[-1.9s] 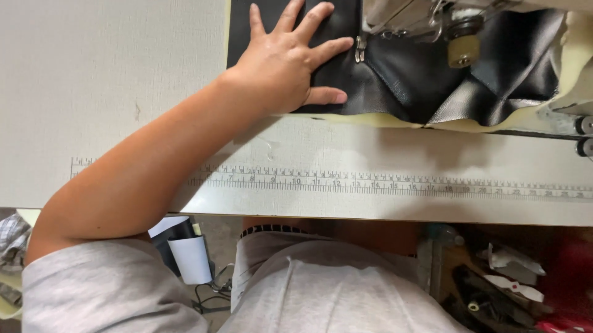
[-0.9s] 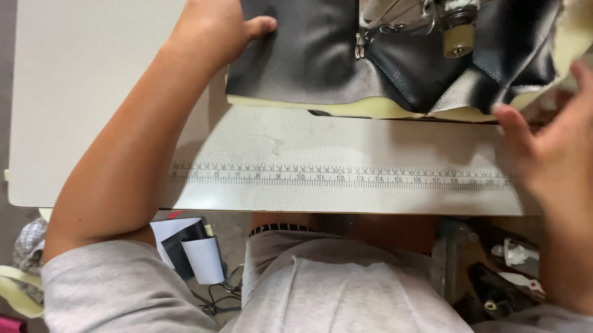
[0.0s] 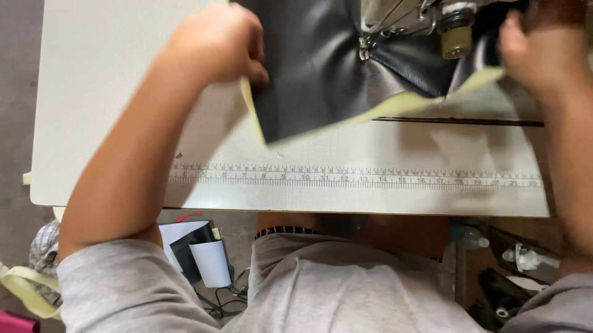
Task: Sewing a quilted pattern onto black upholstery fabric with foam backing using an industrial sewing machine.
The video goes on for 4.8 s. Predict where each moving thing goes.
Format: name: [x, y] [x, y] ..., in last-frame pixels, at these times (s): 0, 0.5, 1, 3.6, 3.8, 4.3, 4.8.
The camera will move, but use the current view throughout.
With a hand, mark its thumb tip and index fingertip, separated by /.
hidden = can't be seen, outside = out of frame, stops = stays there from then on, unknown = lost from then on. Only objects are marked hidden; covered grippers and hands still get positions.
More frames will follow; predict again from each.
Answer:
black foam-backed upholstery fabric: [347, 46] [304, 37] [308, 42] [265, 64] [242, 31] [237, 35] [249, 54]
left hand: [261, 85]/[256, 66] [301, 104]/[308, 102] [342, 163]/[361, 113] [339, 19]/[288, 19] [346, 32]/[354, 2] [334, 33]/outside unknown
right hand: [512, 12]/outside [472, 31]/[483, 33] [465, 44]/[460, 45] [359, 94]/[372, 101] [356, 99]/[376, 103] [373, 91]/[387, 96] [378, 82]/[390, 89]

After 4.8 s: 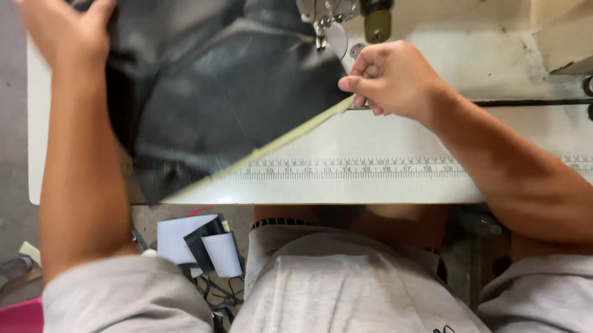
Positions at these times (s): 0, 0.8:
black foam-backed upholstery fabric: [204, 65] [176, 57]

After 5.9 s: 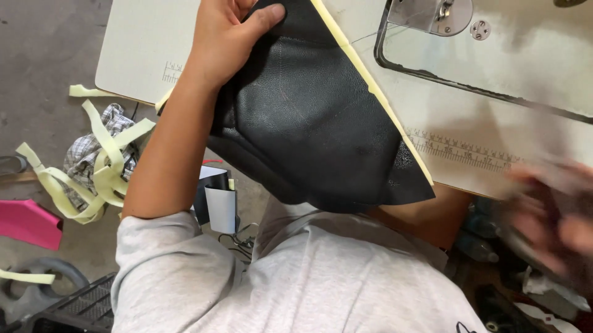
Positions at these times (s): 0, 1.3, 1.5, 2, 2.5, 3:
black foam-backed upholstery fabric: [306, 116] [388, 137] [387, 131] [410, 122] [422, 115] [422, 117]
large maroon-handled scissors: [556, 180] outside stops
left hand: [283, 9]/outside [420, 18]/[401, 23] [433, 26]/[431, 12] [443, 37]/[453, 19] [450, 13]/[446, 11] [456, 18]/[440, 21]
right hand: [510, 144]/[494, 164] [470, 79]/[482, 49] [448, 75]/[448, 41] [465, 86]/[462, 50] [476, 61]/[468, 29] [480, 67]/[474, 34]

